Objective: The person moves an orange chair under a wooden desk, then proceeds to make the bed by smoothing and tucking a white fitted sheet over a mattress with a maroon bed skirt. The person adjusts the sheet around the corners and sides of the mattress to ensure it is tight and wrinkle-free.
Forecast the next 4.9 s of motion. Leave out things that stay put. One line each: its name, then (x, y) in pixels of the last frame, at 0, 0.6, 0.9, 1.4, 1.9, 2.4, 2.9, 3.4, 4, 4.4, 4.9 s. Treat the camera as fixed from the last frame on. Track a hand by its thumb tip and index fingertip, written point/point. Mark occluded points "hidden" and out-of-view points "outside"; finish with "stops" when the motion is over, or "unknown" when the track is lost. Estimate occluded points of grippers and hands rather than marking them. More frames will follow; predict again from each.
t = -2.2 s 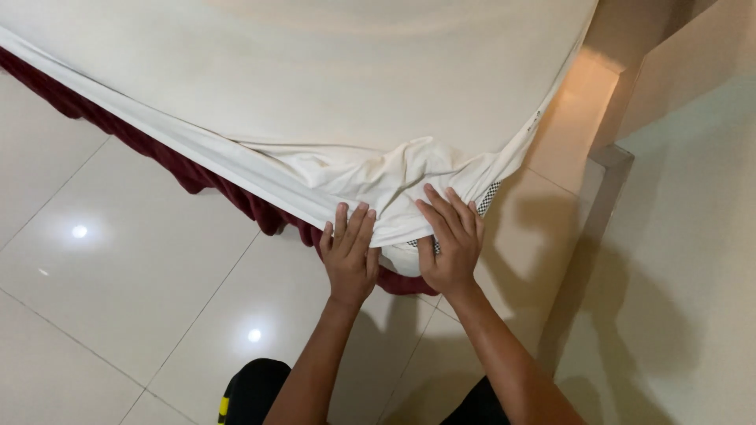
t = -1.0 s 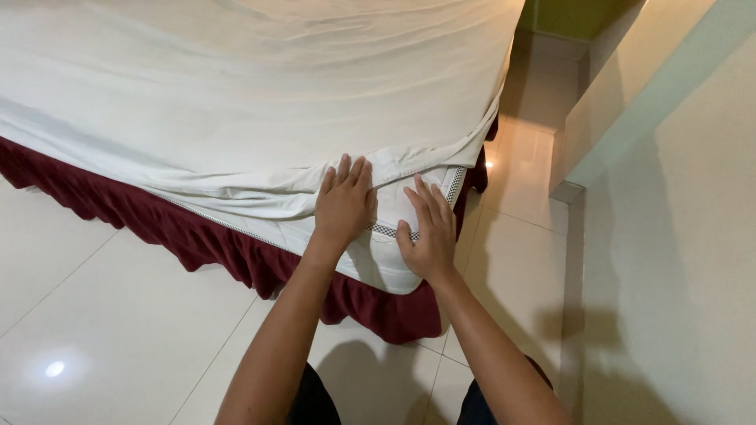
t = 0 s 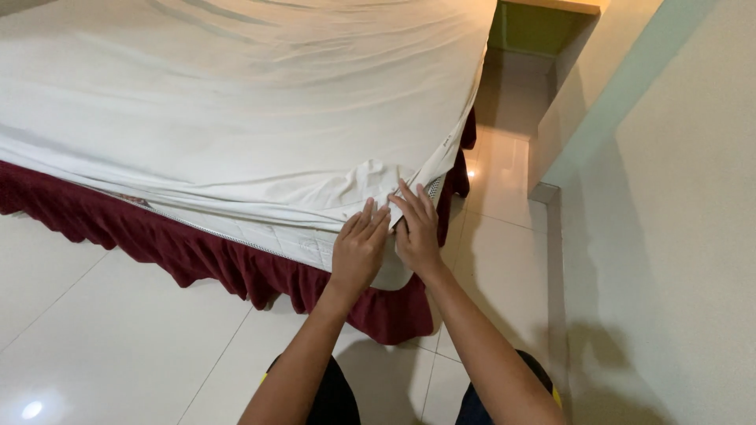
white fitted sheet: (266, 100) (265, 102) (271, 99) (268, 106) (282, 125) (297, 142) (299, 147) (300, 152) (303, 150) (305, 152) (300, 147)
left hand: (384, 230)/(387, 214) (385, 238)/(387, 225) (384, 240)/(387, 224) (386, 252)/(391, 241) (391, 286)/(395, 279) (391, 298)/(394, 290) (390, 298)/(393, 289) (396, 298)/(394, 288) (399, 309)/(395, 286) (404, 309)/(395, 282) (392, 308)/(372, 282)
right hand: (402, 220)/(391, 196) (413, 231)/(408, 218) (415, 229)/(409, 217) (419, 234)/(413, 225) (419, 272)/(417, 265) (413, 284)/(413, 277) (412, 284)/(412, 275) (412, 283)/(410, 278) (409, 288)/(410, 271) (406, 289)/(409, 268) (400, 291)/(413, 266)

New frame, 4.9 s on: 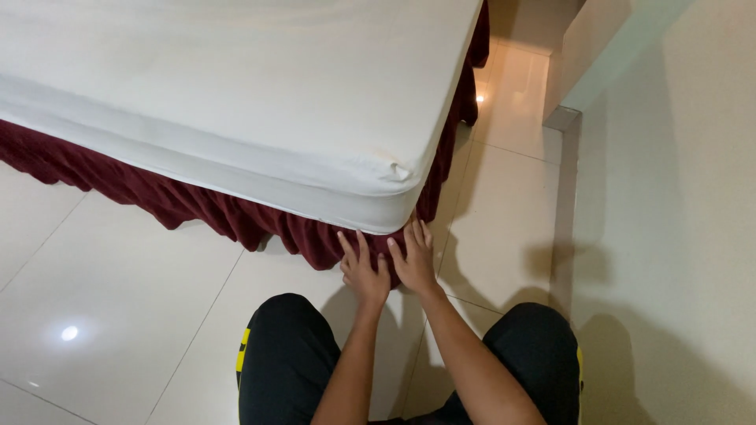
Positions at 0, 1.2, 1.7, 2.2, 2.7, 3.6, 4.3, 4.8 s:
white fitted sheet: (269, 71) (262, 68) (256, 50) (245, 41) (226, 24) (207, 11) outside outside
left hand: (381, 257)/(359, 230) (388, 250)/(380, 238) (391, 183)/(392, 153) (384, 174)/(393, 162) (375, 195)/(385, 173) (293, 165)/(300, 156) (294, 178)/(298, 169) (323, 177)/(321, 166)
right hand: (390, 240)/(405, 213) (383, 233)/(396, 210) (387, 234)/(395, 208) (410, 218)/(418, 200) (384, 176)/(385, 148) (362, 187)/(375, 154) (371, 180)/(364, 172) (370, 181)/(363, 170)

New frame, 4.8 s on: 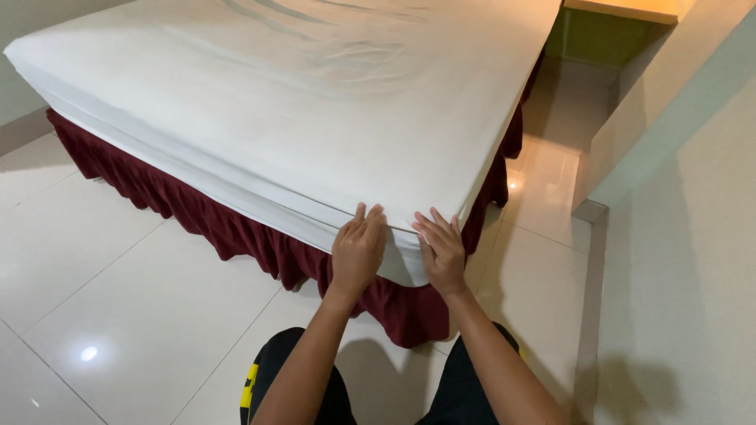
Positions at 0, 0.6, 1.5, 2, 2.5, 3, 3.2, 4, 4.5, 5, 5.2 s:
white fitted sheet: (319, 94) (334, 103) (321, 106) (318, 102) (323, 100) (317, 98) (326, 93) (321, 85) (308, 68) (295, 67) (300, 66)
left hand: (381, 226)/(381, 217) (429, 240)/(430, 217) (428, 236)/(435, 223) (426, 252)/(435, 243) (402, 224)/(401, 212) (402, 234)/(390, 205) (406, 235)/(394, 206) (387, 219)/(378, 195) (333, 157)/(320, 139) (313, 117)/(307, 104) (312, 108)/(305, 94)
right hand: (418, 233)/(413, 224) (449, 248)/(453, 209) (441, 233)/(434, 221) (441, 247)/(438, 244) (436, 246)/(435, 244) (435, 225)/(433, 227) (405, 215)/(407, 197) (388, 197)/(394, 173) (354, 163)/(366, 141) (327, 121)/(343, 104) (326, 113)/(340, 96)

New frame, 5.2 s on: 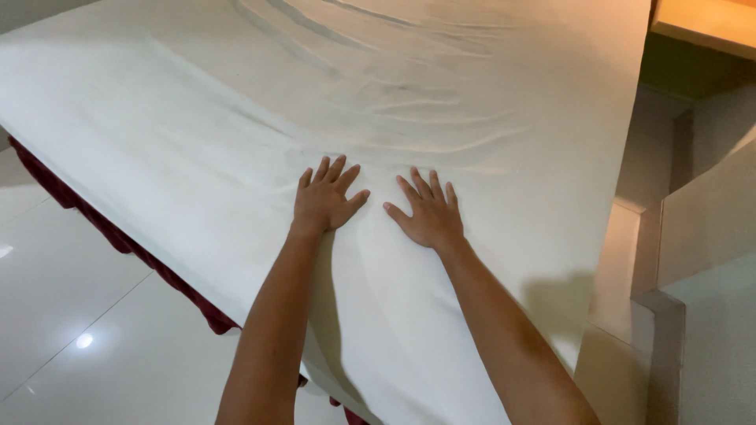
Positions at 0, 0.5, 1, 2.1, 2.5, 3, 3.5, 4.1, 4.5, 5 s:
white fitted sheet: (354, 136) (362, 127) (348, 112) (338, 119) (336, 119) (337, 114) (344, 118) (331, 120) (332, 113) (331, 112)
left hand: (366, 194)/(355, 166) (356, 184)/(357, 169) (355, 174)/(360, 172) (331, 180)/(337, 174) (330, 185)/(334, 179) (343, 206)/(338, 174) (347, 202)/(348, 197) (344, 212)/(343, 210) (295, 200)/(300, 187) (283, 188)/(287, 182)
right hand: (386, 207)/(402, 176) (382, 193)/(397, 164) (391, 194)/(397, 168) (402, 192)/(398, 185) (402, 200)/(404, 177) (372, 216)/(375, 185) (365, 209)/(369, 188) (366, 217)/(366, 216) (364, 212)/(363, 211) (339, 209)/(343, 183)

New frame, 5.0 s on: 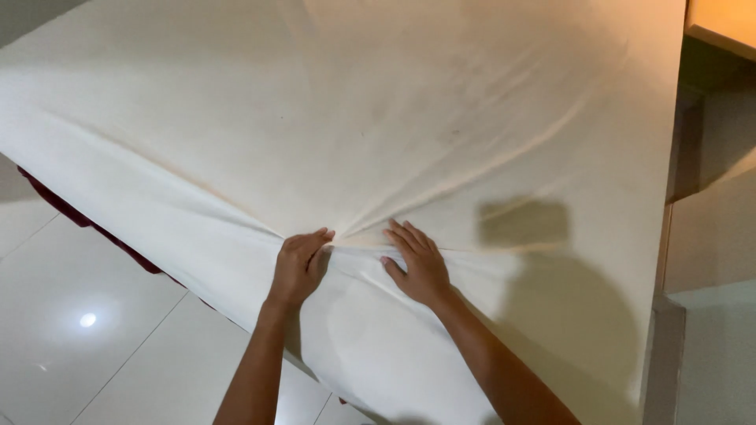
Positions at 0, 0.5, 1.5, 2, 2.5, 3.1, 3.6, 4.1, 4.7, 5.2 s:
white fitted sheet: (378, 159) (368, 156) (355, 154) (358, 163) (361, 187) (399, 297) (392, 333) (386, 337) (398, 354) (376, 364)
left hand: (330, 244)/(332, 236) (319, 249)/(322, 238) (243, 227)/(245, 219) (247, 240)/(241, 218) (262, 257)/(254, 229) (316, 379)/(313, 339) outside/(339, 411) outside outside outside
right hand: (385, 261)/(388, 233) (330, 253)/(322, 229) (327, 252)/(319, 232) (322, 262)/(322, 231) (319, 295)/(319, 254) (324, 407)/(336, 338) outside outside outside outside

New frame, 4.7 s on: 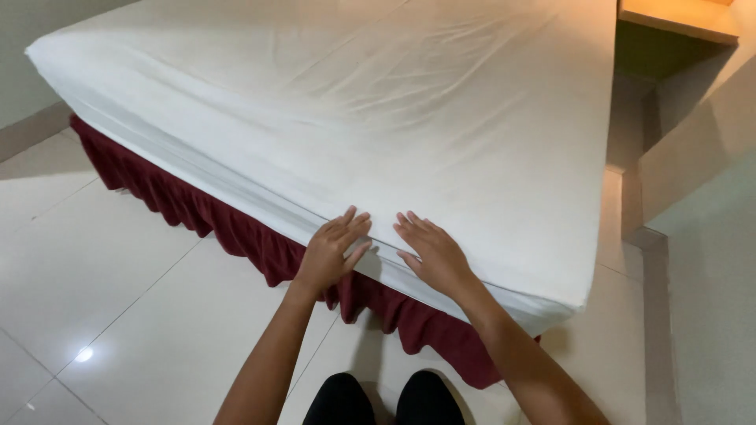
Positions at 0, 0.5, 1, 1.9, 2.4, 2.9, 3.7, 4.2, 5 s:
white fitted sheet: (378, 118) (364, 120) (370, 118) (378, 135) (388, 159) (388, 174) (395, 194) (403, 205) (391, 203)
left hand: (366, 241)/(367, 222) (423, 251)/(429, 238) (418, 256)/(424, 246) (468, 258)/(473, 220) (474, 258)/(476, 222) (476, 254)/(474, 220) (427, 296)/(421, 268) (423, 288)/(422, 267) (418, 314)/(419, 311)
right hand: (399, 252)/(394, 224) (460, 269)/(456, 247) (474, 285)/(464, 260) (488, 270)/(496, 236) (493, 266)/(508, 233) (495, 265)/(512, 231) (505, 265)/(519, 238) (508, 262)/(520, 239) (471, 302)/(451, 279)

